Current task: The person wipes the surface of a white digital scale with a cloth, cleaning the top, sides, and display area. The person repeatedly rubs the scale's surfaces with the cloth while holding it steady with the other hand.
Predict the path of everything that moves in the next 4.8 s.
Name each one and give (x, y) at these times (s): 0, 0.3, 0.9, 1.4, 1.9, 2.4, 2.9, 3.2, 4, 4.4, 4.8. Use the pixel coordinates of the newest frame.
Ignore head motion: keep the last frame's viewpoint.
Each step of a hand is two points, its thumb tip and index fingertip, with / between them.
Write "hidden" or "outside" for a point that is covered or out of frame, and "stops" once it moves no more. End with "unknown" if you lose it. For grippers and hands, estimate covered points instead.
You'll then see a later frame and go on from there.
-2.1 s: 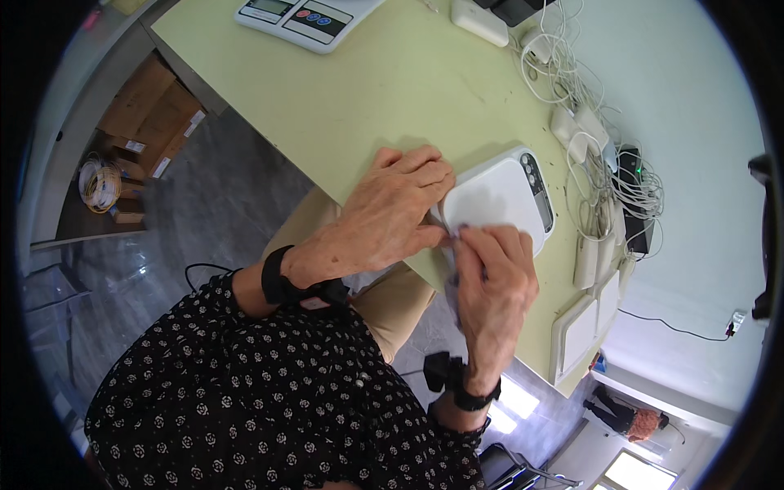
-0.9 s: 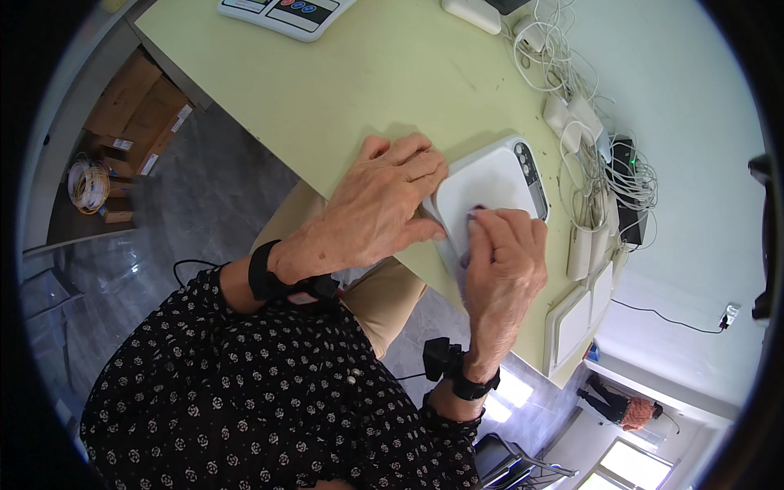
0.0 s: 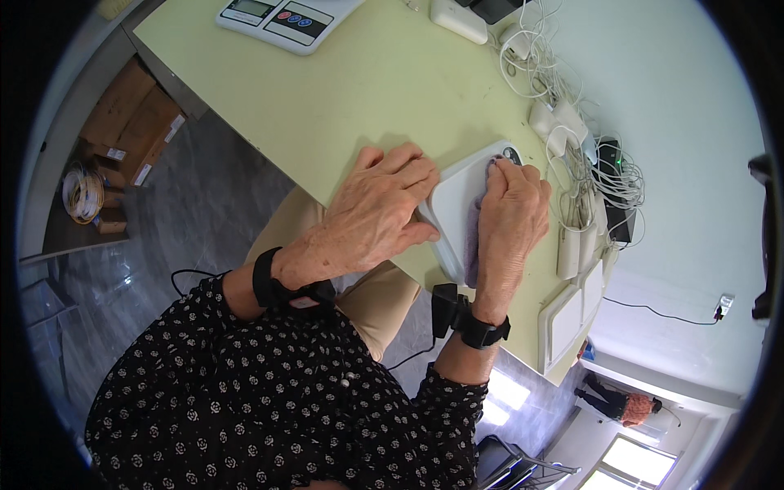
purple cleaning cloth: (474, 227) (471, 225) (486, 216) (486, 205) (499, 222) (488, 305) (472, 310) (487, 314) (470, 225) (483, 189) (503, 203)
white square digital scale: (475, 211) (477, 214) (484, 211) (483, 214) (486, 217) (486, 217) (489, 217) (488, 215) (495, 199) (479, 209) (480, 209)
left hand: (422, 240)/(436, 181) (445, 241)/(463, 180) (443, 227)/(464, 185) (444, 229)/(464, 186) (452, 255)/(465, 187) (449, 258)/(462, 187) (447, 252)/(462, 185) (446, 252)/(461, 183) (429, 229)/(461, 178) (442, 237)/(453, 172) (445, 237)/(455, 175)
right hand: (497, 171)/(498, 168) (496, 170)/(498, 162) (496, 183)/(498, 169) (494, 179)/(494, 165) (510, 188)/(508, 171) (511, 272)/(507, 251) (495, 288)/(493, 264) (509, 273)/(509, 256) (450, 273)/(480, 239) (496, 208)/(498, 192) (514, 219)/(515, 207)

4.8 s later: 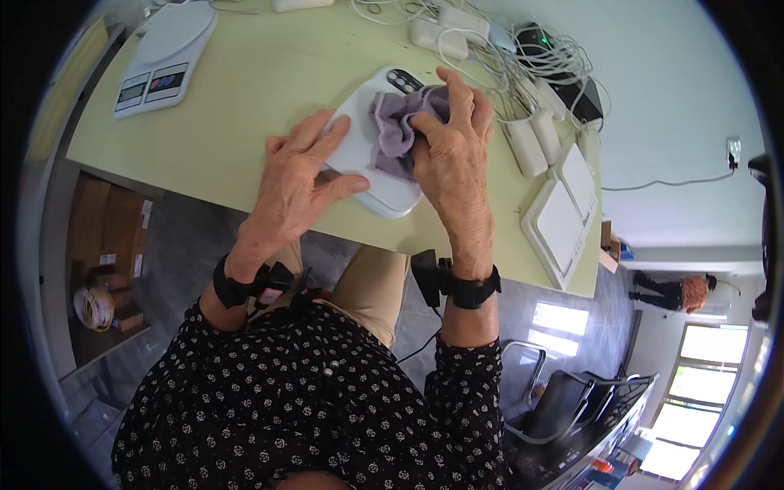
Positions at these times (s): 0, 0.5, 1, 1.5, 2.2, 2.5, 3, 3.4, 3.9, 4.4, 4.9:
purple cleaning cloth: (402, 125) (412, 110) (429, 128) (420, 135) (378, 167) (354, 163) (383, 202) (339, 145) (415, 98) (389, 89) (396, 198)
left hand: (360, 186)/(343, 124) (364, 192)/(344, 127) (367, 194)/(345, 129) (367, 194)/(344, 128) (365, 194)/(306, 89) (357, 199)/(313, 95) (347, 190)/(316, 96) (354, 196)/(318, 97) (358, 201)/(353, 126) (365, 195)/(370, 139) (364, 194)/(367, 139)
right hand: (423, 135)/(416, 122) (434, 138)/(426, 119) (447, 148)/(436, 133) (436, 148)/(429, 137) (403, 187)/(389, 172) (384, 176)/(372, 161) (407, 220)/(397, 204) (357, 152)/(345, 137) (413, 109)/(421, 97) (404, 108)/(401, 97) (425, 220)/(410, 203)

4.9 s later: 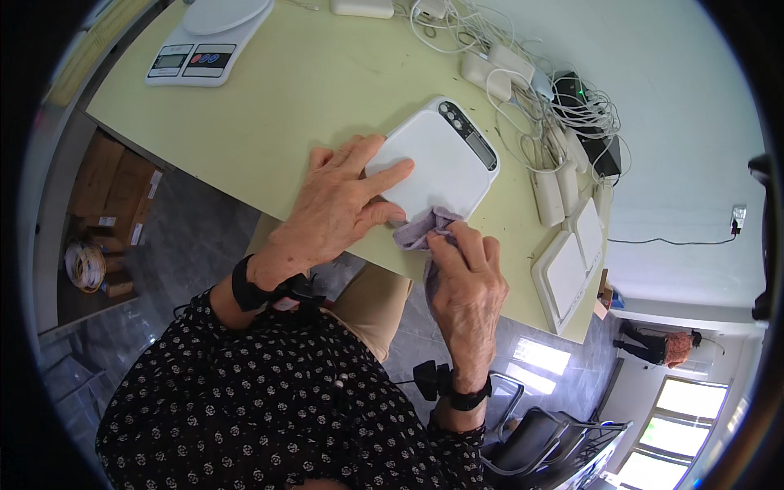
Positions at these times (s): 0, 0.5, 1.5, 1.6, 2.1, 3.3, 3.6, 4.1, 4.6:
purple cleaning cloth: (426, 230) (453, 199) (472, 171) (443, 138) (459, 145) (444, 132) (409, 161) (410, 138) (396, 130)
left hand: (395, 220)/(409, 167) (393, 217)/(404, 166) (391, 215)/(404, 166) (393, 213)/(406, 166) (395, 219)/(409, 169) (396, 220)/(409, 169) (398, 221)/(375, 119) (389, 207)/(365, 112) (377, 202)/(360, 113)
right hand: (450, 256)/(440, 238) (470, 221)/(460, 210) (481, 188)/(471, 182) (463, 154)/(455, 152) (474, 160)/(468, 153) (456, 142)/(454, 135) (421, 177)/(419, 169) (415, 149)/(413, 134) (403, 146)/(400, 139)

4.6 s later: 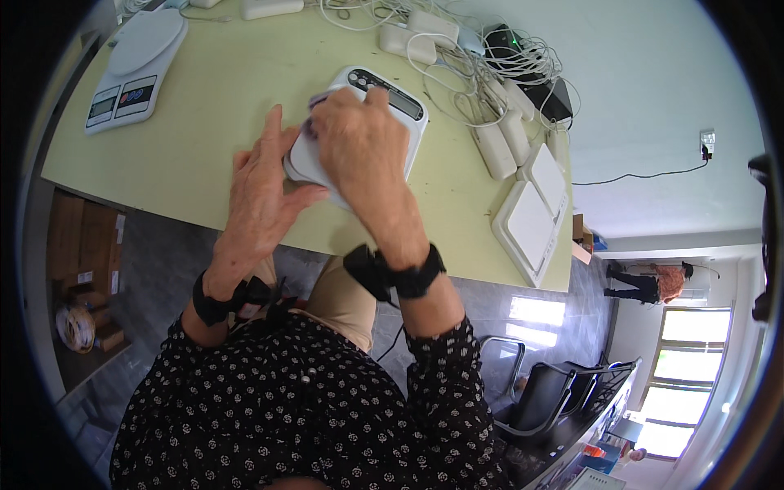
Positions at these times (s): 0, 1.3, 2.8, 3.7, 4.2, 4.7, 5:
purple cleaning cloth: (316, 116) (354, 181) (310, 158) (311, 151) (382, 115) (409, 150) (392, 192)
left hand: (315, 192)/(277, 109) (321, 194)/(286, 110) (316, 188)/(285, 108) (327, 197)/(287, 114) (327, 197)/(320, 134) stops
right hand: (325, 131)/(321, 125) (366, 190)/(361, 182) (329, 182)/(319, 174) (328, 160)/(313, 148) (395, 118)/(387, 109) (419, 145)/(412, 136) (407, 194)/(398, 184)

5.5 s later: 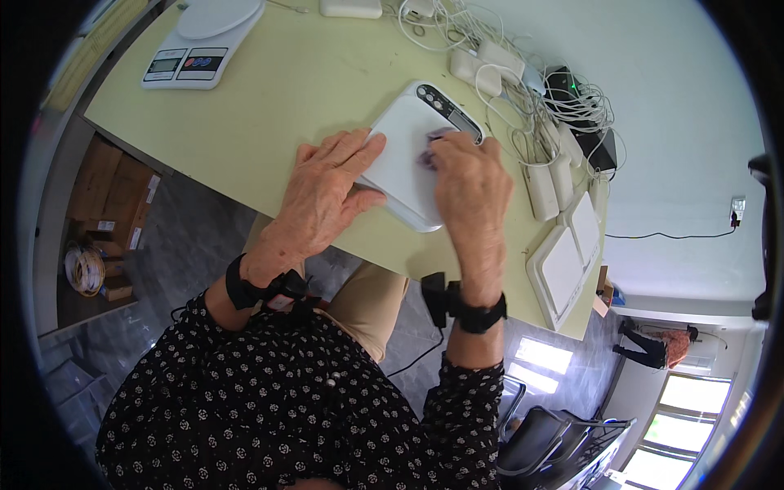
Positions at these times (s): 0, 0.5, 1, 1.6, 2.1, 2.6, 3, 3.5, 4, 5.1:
purple cleaning cloth: (432, 147) (440, 126) (400, 153) (381, 131) (460, 218) (436, 160) (440, 149) (412, 131) (424, 134) hidden
left hand: (373, 201)/(380, 140) (375, 201)/(381, 141) (373, 204)/(379, 139) (377, 199)/(347, 101) (377, 197)/(344, 105) (376, 195)/(364, 116) (378, 196)/(374, 127) (387, 202)/(380, 134) (393, 205)/(383, 136) (383, 204)/(375, 133)
right hand: (451, 160)/(440, 157) (449, 132)/(446, 127) (413, 173)/(407, 160) (395, 149)/(389, 135) (463, 232)/(464, 225) (452, 136)/(439, 120) (480, 138)/(485, 112) (411, 153)/(414, 130) (419, 147)/(422, 138) (426, 134)/(425, 134)

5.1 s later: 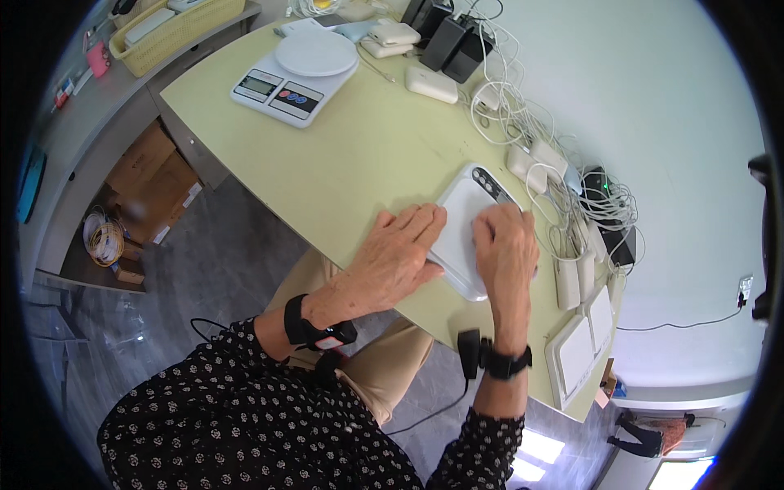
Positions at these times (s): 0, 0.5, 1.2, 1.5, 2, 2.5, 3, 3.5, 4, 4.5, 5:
purple cleaning cloth: hidden (445, 240) (455, 193) (482, 203) (470, 265) (476, 284) (510, 252) (502, 284) (422, 330) (455, 313) (459, 311)
white square digital scale: (474, 230) (472, 232) (468, 236) (470, 235) (469, 232) (469, 234) (467, 236) (468, 236) (468, 235) (460, 223) (480, 239)
left hand: (435, 276)/(442, 212) (434, 277)/(433, 208) (434, 272)/(432, 216) (435, 276)/(432, 212) (428, 271)/(431, 214) (430, 270)/(429, 211) (431, 270)/(429, 212) (432, 273)/(428, 209) (433, 271)/(419, 195) (438, 211)/(422, 186) (455, 212)/(423, 213)
right hand: (483, 221)/(482, 221) (446, 248)/(445, 230) (453, 203)/(455, 198) (481, 202)/(482, 197) (464, 275)/(469, 267) (474, 292)/(476, 287) (514, 244)/(513, 235) (504, 271)/(507, 263) (414, 336)/(429, 316) (468, 309)/(479, 282) (461, 309)/(496, 279)

